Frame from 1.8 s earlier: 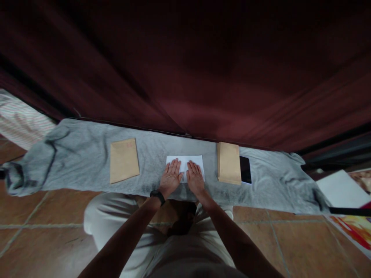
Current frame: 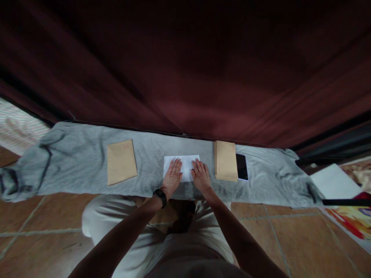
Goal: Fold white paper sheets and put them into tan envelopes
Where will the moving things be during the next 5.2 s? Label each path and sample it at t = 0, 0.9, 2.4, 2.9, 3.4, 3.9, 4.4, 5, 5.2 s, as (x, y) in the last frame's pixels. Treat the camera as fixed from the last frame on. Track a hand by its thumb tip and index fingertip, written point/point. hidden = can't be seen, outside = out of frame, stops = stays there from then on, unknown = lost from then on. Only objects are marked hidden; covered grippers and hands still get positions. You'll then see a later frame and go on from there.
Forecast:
left hand: (181, 174)/(182, 163) (182, 175)/(184, 164) (185, 175)/(185, 164) (183, 173)/(183, 163) (181, 167)/(180, 157) (174, 168)/(171, 158) (171, 170)/(166, 160) stops
right hand: (193, 171)/(193, 162) (186, 174)/(184, 165) (198, 174)/(201, 165) (193, 174)/(192, 165) (185, 167)/(186, 159) (193, 166)/(197, 158) (200, 170)/(202, 163) (182, 174)/(181, 165) (178, 171)/(179, 163)

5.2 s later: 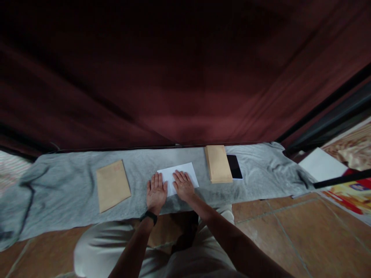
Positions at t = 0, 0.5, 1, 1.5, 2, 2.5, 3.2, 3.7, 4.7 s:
white paper sheet: (177, 178) (177, 179) (177, 179) (177, 179) (177, 179) (174, 157) (173, 186) (175, 190) (175, 190)
right hand: (173, 183)/(173, 175) (174, 180)/(174, 170) (180, 192)/(178, 182) (190, 192)/(190, 181) (194, 179)/(195, 177) (192, 165)/(188, 162) (187, 207)/(179, 202) (187, 207)/(180, 202) (190, 205)/(182, 200)

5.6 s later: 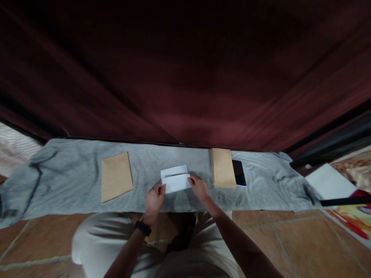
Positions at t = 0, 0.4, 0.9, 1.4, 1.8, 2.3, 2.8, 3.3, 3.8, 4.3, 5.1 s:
white paper sheet: (176, 181) (175, 178) (175, 177) (174, 177) (175, 177) (174, 176) (176, 176) (176, 178) (174, 177) (175, 173) (176, 179)
left hand: (163, 186)/(164, 189) (163, 181)/(161, 182) (163, 178)/(160, 179) (163, 178)/(160, 179) (163, 178)/(160, 178) (179, 181)/(177, 171) (173, 180)/(168, 171) (168, 182)/(164, 172) (164, 184)/(163, 175) (170, 174)/(168, 170) (166, 183)/(163, 171)
right hand: (189, 179)/(189, 181) (187, 175)/(190, 177) (186, 171)/(189, 172) (177, 181)/(176, 173) (175, 182)/(176, 172) (179, 182)/(176, 172) (184, 177)/(184, 168) (189, 176)/(190, 167) (174, 189)/(177, 177) (178, 180)/(176, 173) (178, 184)/(175, 177)

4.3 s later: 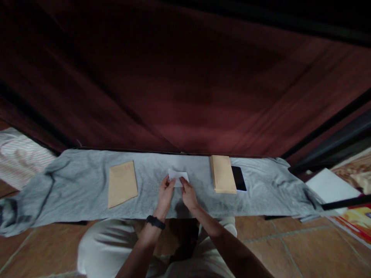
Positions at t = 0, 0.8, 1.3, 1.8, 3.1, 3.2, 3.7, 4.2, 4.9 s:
white paper sheet: (178, 178) (178, 184) (178, 183) (180, 185) (179, 185) (179, 185) (180, 182) (176, 183) (179, 193)
left hand: (173, 179)/(171, 176) (169, 189)/(166, 177) (182, 189)/(178, 179) (175, 191)/(171, 181) (170, 195)/(169, 184) (170, 195)/(168, 185) (175, 194)/(172, 184) (173, 188)/(169, 185) (173, 196)/(171, 191)
right hand: (180, 185)/(179, 179) (180, 189)/(177, 183) (180, 191)/(178, 181) (191, 187)/(190, 177) (192, 184)/(191, 179) (191, 185)/(191, 180) (190, 181)/(188, 180) (176, 199)/(171, 196) (189, 203)/(180, 197)

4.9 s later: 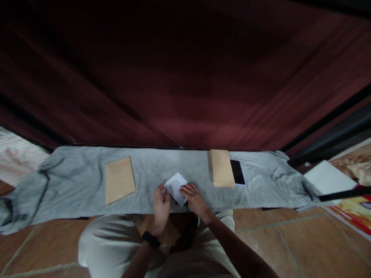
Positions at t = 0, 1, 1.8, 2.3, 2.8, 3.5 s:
white paper sheet: (177, 188) (188, 179) (184, 182) stops
tan envelope: (119, 180) (120, 179) (134, 184) (143, 187) (163, 188) (167, 205)
left hand: (171, 192)/(169, 187) (131, 187)/(119, 183) unknown
right hand: (187, 197)/(178, 192) (198, 183)/(194, 183) (194, 182)/(194, 174) (163, 190)/(161, 190) (174, 194)/(168, 194) (187, 209)/(180, 208)

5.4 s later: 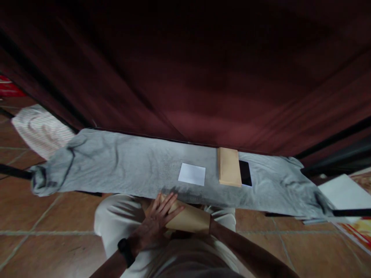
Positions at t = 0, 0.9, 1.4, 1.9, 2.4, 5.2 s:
tan envelope: (179, 215) (171, 205) (168, 200) (163, 196) (158, 193) (175, 176)
left hand: (167, 221)/(183, 208) (173, 213)/(182, 196) (169, 205)/(170, 185) (170, 198)/(161, 181) (165, 197)/(157, 179) (161, 175)/(155, 168)

